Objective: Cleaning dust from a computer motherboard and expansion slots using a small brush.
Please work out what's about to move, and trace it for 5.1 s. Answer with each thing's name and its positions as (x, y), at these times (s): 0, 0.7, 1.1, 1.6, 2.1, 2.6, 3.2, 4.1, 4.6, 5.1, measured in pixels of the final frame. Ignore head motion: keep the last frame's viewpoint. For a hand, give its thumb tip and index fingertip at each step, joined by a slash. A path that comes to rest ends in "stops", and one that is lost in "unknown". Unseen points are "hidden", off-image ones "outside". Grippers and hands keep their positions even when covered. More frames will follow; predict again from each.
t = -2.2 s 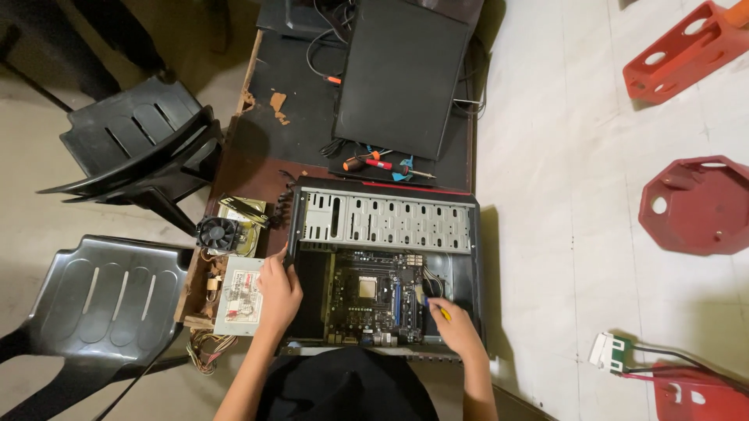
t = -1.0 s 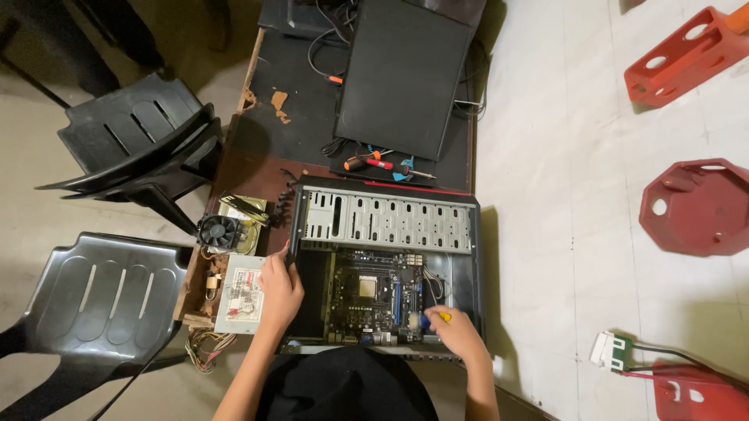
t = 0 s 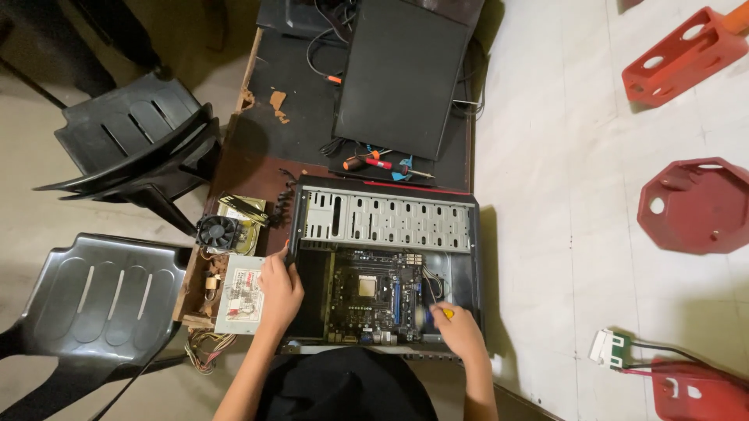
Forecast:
blue and yellow paintbrush: (435, 315) (432, 325) (431, 319) (440, 319) (432, 301) (430, 301) (429, 295) (349, 320) (362, 318) (341, 326)
bundle of thin case wires: (433, 285) (433, 285) (433, 285) (433, 285) (429, 278) (429, 274) (426, 275) (366, 280) (360, 278) (353, 289)
left hand: (293, 267)/(291, 256) (293, 267)/(289, 253) (293, 267)/(290, 254) (293, 267)/(289, 255) (294, 267)/(290, 253) (294, 267)/(290, 252) (294, 267)/(290, 251) (354, 266)/(370, 281) (357, 270)/(368, 285) (364, 285)/(371, 287)
right hand: (435, 307)/(429, 312) (430, 316)/(425, 322) (428, 309)/(424, 316) (437, 290)/(436, 316) (425, 278)/(424, 282) (423, 280)/(425, 282) (426, 271)/(435, 275) (343, 303)/(327, 314) (360, 297)/(342, 308) (332, 312)/(317, 321)

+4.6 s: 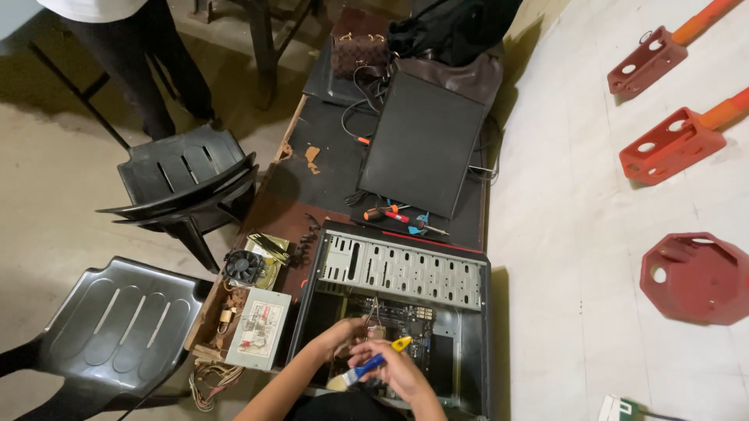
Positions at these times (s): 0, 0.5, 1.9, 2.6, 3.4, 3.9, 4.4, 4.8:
blue and yellow paintbrush: (370, 364) (348, 369) (385, 313) (411, 332) (405, 345) (418, 340) (408, 341) (408, 337)
bundle of thin case wires: (371, 324) (364, 334) stops
left hand: (369, 317)/(378, 333) (374, 331)/(381, 335) (366, 338)/(363, 335) (374, 358)/(382, 339) (366, 357)/(373, 352) (369, 353)/(372, 332) (365, 353)/(365, 343) (360, 353)/(364, 344)
right hand: (371, 342)/(352, 351) (341, 354)/(326, 362) (379, 315)/(376, 305) (411, 320)/(399, 325) (409, 329)/(392, 339) (422, 325)/(411, 337) (414, 325)/(399, 336) (414, 322)/(398, 334)

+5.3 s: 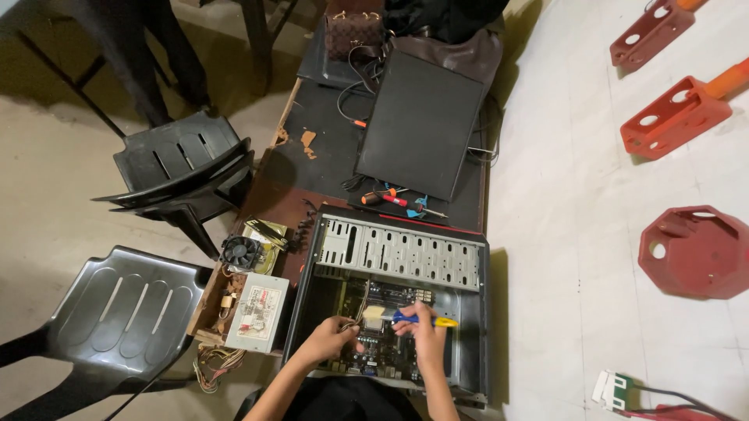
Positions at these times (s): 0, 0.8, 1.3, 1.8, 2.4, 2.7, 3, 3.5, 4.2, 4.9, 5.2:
blue and yellow paintbrush: (408, 317) (398, 309) (424, 332) (411, 340) (425, 340) (412, 346) (404, 340) (399, 352) (386, 362) (395, 349) (407, 355)
bundle of thin case wires: (359, 316) (363, 318) (358, 316) (373, 314) (373, 318) (376, 313) (380, 310) stops
left hand: (358, 326)/(357, 325) (357, 323)/(363, 321) (358, 308)/(369, 297) (365, 304)/(371, 303) (372, 311)/(383, 309) (375, 318)/(380, 310) (367, 312)/(380, 306) (372, 310)/(380, 306) (367, 310)/(367, 310) (375, 317)/(383, 315) (373, 318)/(379, 314)
right hand: (417, 304)/(404, 312) (387, 304)/(385, 303) (417, 327)/(413, 319) (409, 326)/(397, 335) (419, 323)/(410, 335) (406, 331)/(397, 336) (396, 328)/(391, 334) (383, 336)/(381, 354) (351, 366)/(356, 357) (375, 347)/(369, 345) (373, 341)/(369, 340)

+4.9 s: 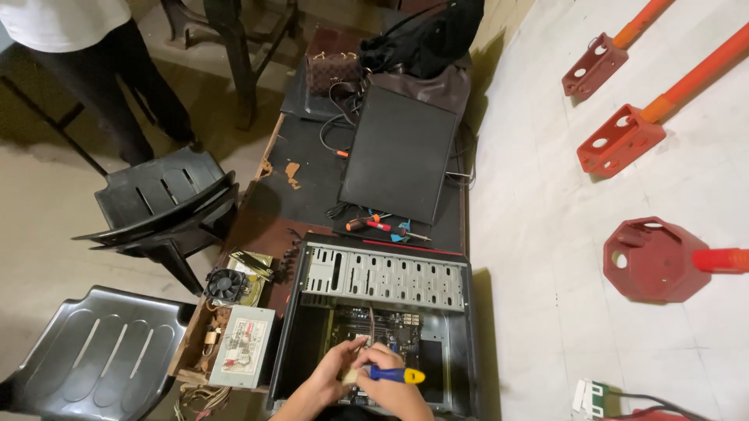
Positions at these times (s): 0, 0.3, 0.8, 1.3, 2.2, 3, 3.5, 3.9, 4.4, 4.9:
blue and yellow paintbrush: (380, 374) (392, 379) (389, 376) (383, 381) (386, 379) (389, 376) (408, 366) (406, 356) (398, 350) (398, 323)
bundle of thin case wires: (369, 338) (368, 340) (367, 342) (366, 338) (367, 335) (367, 335) (365, 338) (355, 343) stops
left hand: (361, 343)/(369, 341) (359, 345)/(365, 340) (357, 346)/(365, 343) (351, 338)/(353, 339) (349, 339)/(364, 332) (350, 338)/(362, 330) (360, 349)/(372, 351) (353, 353)/(353, 361) (352, 375)/(361, 374) (344, 378)/(335, 382)
right hand: (360, 373)/(354, 371) (357, 367)/(353, 366) (358, 363)/(354, 361) (357, 373)/(356, 362) (366, 359)/(365, 349) (356, 361)/(357, 363) (376, 352)/(373, 348) (381, 346)/(379, 336) (368, 355)/(366, 351) (379, 333)/(380, 328)

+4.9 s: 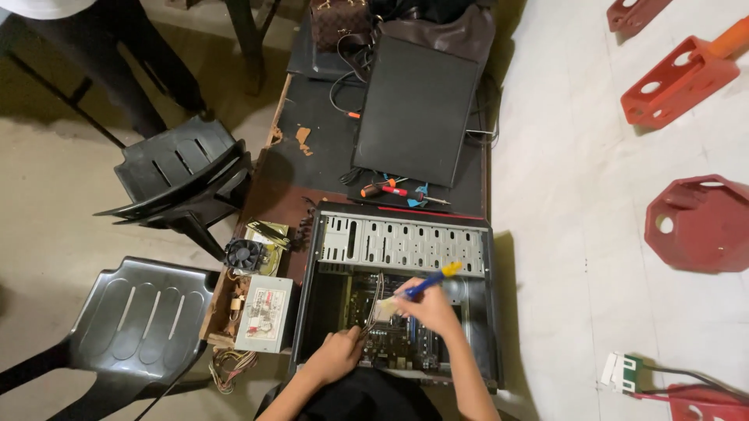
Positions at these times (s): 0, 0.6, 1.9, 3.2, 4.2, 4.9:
blue and yellow paintbrush: (417, 290) (399, 294) (412, 316) (400, 306) (390, 307) (397, 297)
bundle of thin case wires: (372, 311) (370, 319) (352, 306) (355, 309) (369, 302) (368, 310)
left hand: (365, 342)/(356, 346) (368, 345)/(355, 351) (330, 313)/(344, 313) (338, 322)/(348, 320) (357, 340)/(366, 332) (356, 345)/(363, 346)
right hand: (397, 301)/(398, 295) (377, 308)/(374, 304) (392, 310)/(389, 301) (391, 301)/(381, 289) (384, 306)/(380, 296) (389, 297)/(383, 293)

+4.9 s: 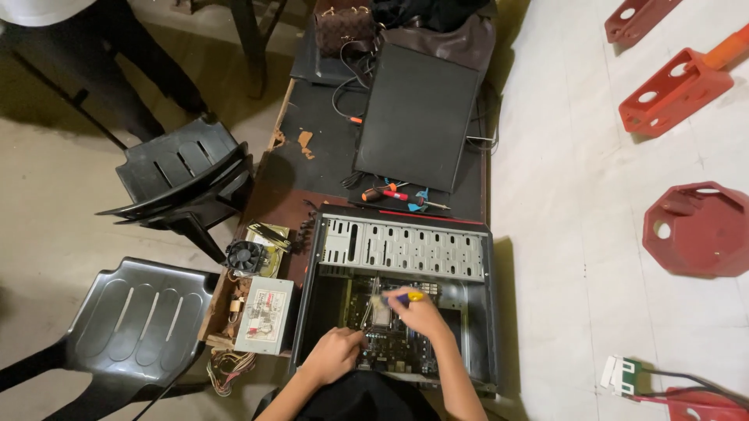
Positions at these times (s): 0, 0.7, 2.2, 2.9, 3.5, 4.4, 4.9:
right hand: (389, 299)/(383, 295) (392, 285)/(388, 281) (387, 292)/(383, 295) (385, 290)/(383, 292) (388, 283)/(386, 280) (377, 295)/(374, 304) (383, 288)/(381, 288)

